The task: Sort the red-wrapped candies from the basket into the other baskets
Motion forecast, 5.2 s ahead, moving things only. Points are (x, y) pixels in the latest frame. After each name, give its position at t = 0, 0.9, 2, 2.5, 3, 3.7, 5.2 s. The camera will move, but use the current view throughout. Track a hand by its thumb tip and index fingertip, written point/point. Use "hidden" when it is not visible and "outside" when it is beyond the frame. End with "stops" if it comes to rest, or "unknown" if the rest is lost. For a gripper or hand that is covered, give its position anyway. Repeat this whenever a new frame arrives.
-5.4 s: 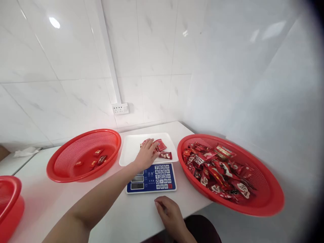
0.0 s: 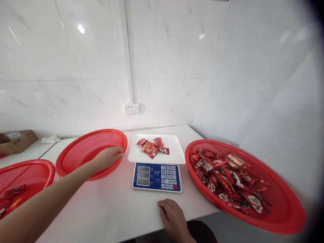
red and white candy packet: (142, 142) (129, 139) hidden (92, 163) stops
large red packet with gold edge: (150, 150) (150, 150) (126, 148) (128, 145) (103, 149) stops
slim dark red candy packet: hidden hidden (110, 137) (111, 142) (112, 146) stops
light red candy packet: (158, 142) (158, 142) (158, 142) (158, 142) (158, 142) (161, 145) (103, 158)
left hand: (125, 153)/(123, 155) (132, 141)/(132, 137) (110, 140)/(112, 134) (128, 145)/(127, 140) (146, 146)/(143, 136) (163, 148)/(162, 144) (170, 209)/(167, 216)
right hand: (162, 206)/(157, 206) (162, 207)/(157, 206) (162, 209)/(157, 207) (162, 208)/(157, 207) (162, 208)/(157, 208) (163, 208)/(158, 208) (184, 201)/(179, 198)

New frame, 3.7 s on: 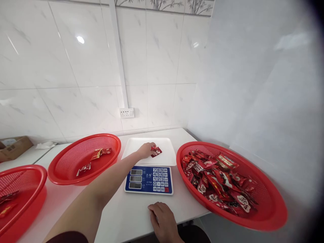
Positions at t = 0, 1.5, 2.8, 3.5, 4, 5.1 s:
light red candy packet: (153, 148) (98, 163) stops
dark red candy with white lettering: (157, 152) hidden (108, 164) stops
red candy packets with gold print: hidden hidden hidden (186, 154) (197, 147) (153, 149)
left hand: (156, 151)/(155, 147) (159, 212)/(157, 219) (157, 212)/(160, 215) (157, 213)/(160, 215) (156, 213)/(160, 215) (155, 215)/(160, 216)
right hand: (154, 211)/(148, 212) (171, 202)/(167, 200) (199, 156)/(200, 154) (199, 181)/(200, 170) (201, 166)/(204, 158) (149, 143)/(151, 144)

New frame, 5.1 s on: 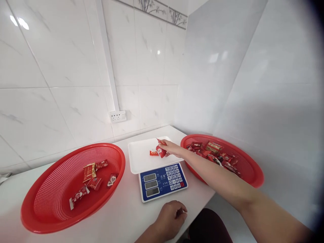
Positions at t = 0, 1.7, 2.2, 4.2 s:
right hand: (157, 144)/(158, 144) (222, 182)/(213, 172) (204, 154)/(201, 148) (194, 147)/(192, 148)

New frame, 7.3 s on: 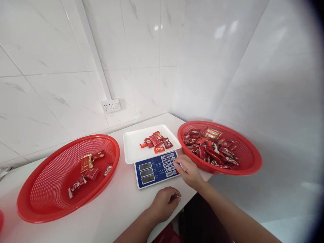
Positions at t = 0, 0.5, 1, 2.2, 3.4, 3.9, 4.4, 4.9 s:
left hand: (179, 199)/(183, 198) (178, 198)/(182, 200) (179, 198)/(183, 198) (183, 215)/(183, 206) (174, 211)/(178, 207) (172, 203)/(175, 201) (173, 200)/(175, 197) (155, 167)/(156, 166)
right hand: (175, 163)/(174, 166) (174, 182)/(180, 193) (175, 183)/(180, 194) (175, 186)/(180, 195) (172, 180)/(175, 189) (174, 181)/(176, 190) (176, 187)/(179, 197) (176, 190)/(180, 199)

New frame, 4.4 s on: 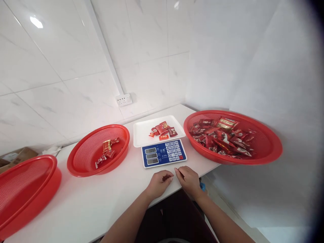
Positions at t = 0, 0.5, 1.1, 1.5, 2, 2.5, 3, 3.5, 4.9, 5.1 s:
small orange-red candy: (151, 134) (151, 134) (151, 134) (151, 134) (151, 134) (151, 134) (142, 133) (142, 137) (167, 169) (171, 147)
left hand: (172, 177)/(174, 176) (156, 149)/(157, 149) (166, 129)/(164, 123) (163, 126)/(160, 122) (173, 132)/(174, 129) (148, 131)/(147, 129) (140, 132)/(144, 124) (145, 138)/(145, 132) (166, 165)/(166, 177) (157, 162)/(164, 173)
right hand: (176, 168)/(179, 177) (176, 170)/(180, 179) (176, 169)/(180, 178) (176, 170)/(180, 179) (176, 170)/(180, 179) (175, 170)/(181, 179) (176, 170)/(180, 179) (175, 170)/(180, 179) (168, 162)/(173, 173) (174, 144)/(174, 154)

